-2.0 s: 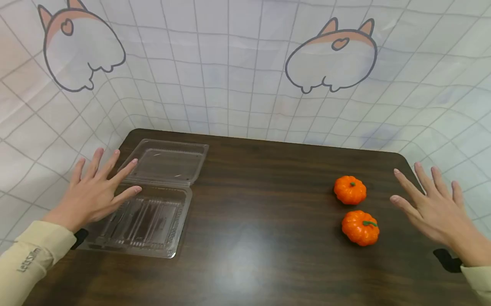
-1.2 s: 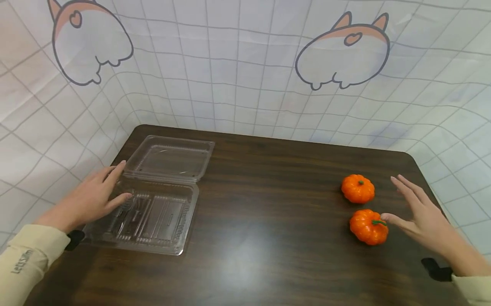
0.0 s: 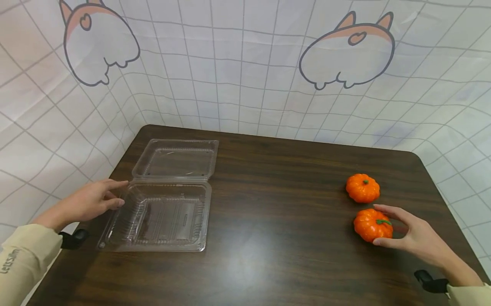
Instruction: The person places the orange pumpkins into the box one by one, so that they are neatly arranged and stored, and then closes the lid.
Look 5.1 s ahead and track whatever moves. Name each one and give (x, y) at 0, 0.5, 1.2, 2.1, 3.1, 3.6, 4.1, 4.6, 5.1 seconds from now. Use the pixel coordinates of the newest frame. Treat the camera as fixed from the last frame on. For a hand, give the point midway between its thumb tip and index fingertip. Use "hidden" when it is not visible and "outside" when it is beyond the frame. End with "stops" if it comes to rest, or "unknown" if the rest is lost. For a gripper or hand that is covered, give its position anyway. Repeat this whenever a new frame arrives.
clear plastic clamshell box: (163, 211) (173, 210) (185, 208) (211, 206) (242, 206) (256, 207) (267, 206) (276, 205) (278, 204)
orange pumpkin with long stem: (373, 225) (371, 226) (371, 220) (365, 208) (343, 192) (327, 189) (311, 189) (296, 191) (286, 196)
left hand: (132, 190) (139, 192) (151, 189) (176, 187) (207, 185) (221, 184) (232, 184) (239, 183) (242, 182)
right hand: (367, 220) (366, 220) (367, 215) (363, 203) (343, 189) (326, 187) (310, 187) (296, 189) (286, 194)

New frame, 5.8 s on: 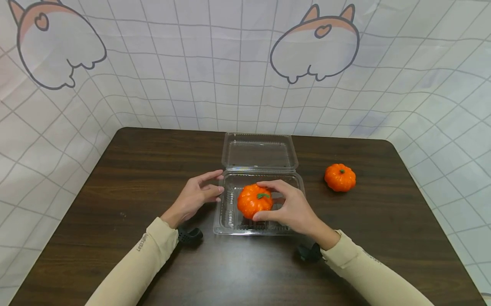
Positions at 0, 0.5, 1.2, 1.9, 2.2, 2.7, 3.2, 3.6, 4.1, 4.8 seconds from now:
orange pumpkin with long stem: (255, 202) (250, 205) (246, 207) stops
left hand: (224, 180) (225, 180) (225, 180) (224, 181) (224, 180) (223, 181) (223, 186) (223, 189) stops
right hand: (254, 198) (248, 200) (243, 202) (243, 203) (248, 201) (267, 193) (296, 173) (318, 162) (335, 157) (337, 163)

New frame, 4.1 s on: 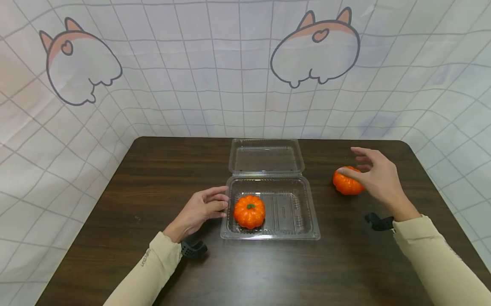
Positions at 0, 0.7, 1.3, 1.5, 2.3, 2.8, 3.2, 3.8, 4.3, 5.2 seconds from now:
orange pumpkin with short stem: (348, 181) (348, 181) (348, 181) (348, 181) (348, 181) (349, 181) (348, 180) (338, 177) (324, 176) (297, 184)
right hand: (340, 159) (344, 165) (344, 173) (343, 175) (345, 179) (347, 179) (346, 178) (336, 176) (324, 175) (298, 185)

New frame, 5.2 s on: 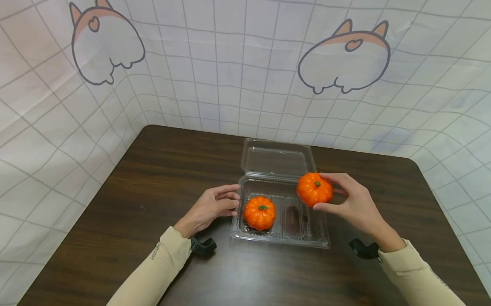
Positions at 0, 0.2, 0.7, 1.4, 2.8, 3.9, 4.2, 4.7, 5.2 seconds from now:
orange pumpkin with short stem: (315, 190) (309, 192) (302, 196) (297, 202) (291, 212) (291, 220) stops
right hand: (313, 190) (309, 193) (301, 196) (297, 201) (289, 211) (288, 212) (290, 210) (299, 200) (312, 181)

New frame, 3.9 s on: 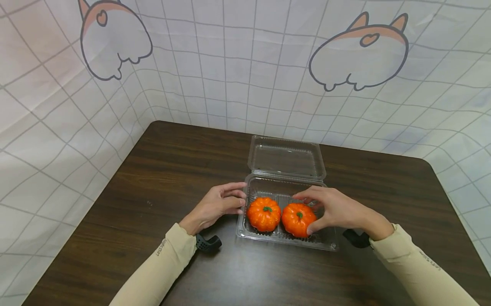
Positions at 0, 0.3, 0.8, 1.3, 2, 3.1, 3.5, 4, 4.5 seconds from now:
right hand: (296, 212) (298, 210) (308, 200) (322, 181) (332, 161) (329, 155) (321, 157) stops

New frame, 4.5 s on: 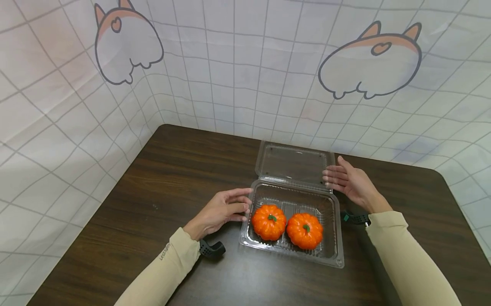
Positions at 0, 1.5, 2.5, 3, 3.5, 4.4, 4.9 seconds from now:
left hand: (250, 196) (250, 197) (250, 195) (249, 195) (247, 194) (245, 200) (244, 224)
right hand: (328, 163) (345, 148) (343, 155) (332, 172) (327, 189) (320, 212) (318, 219)

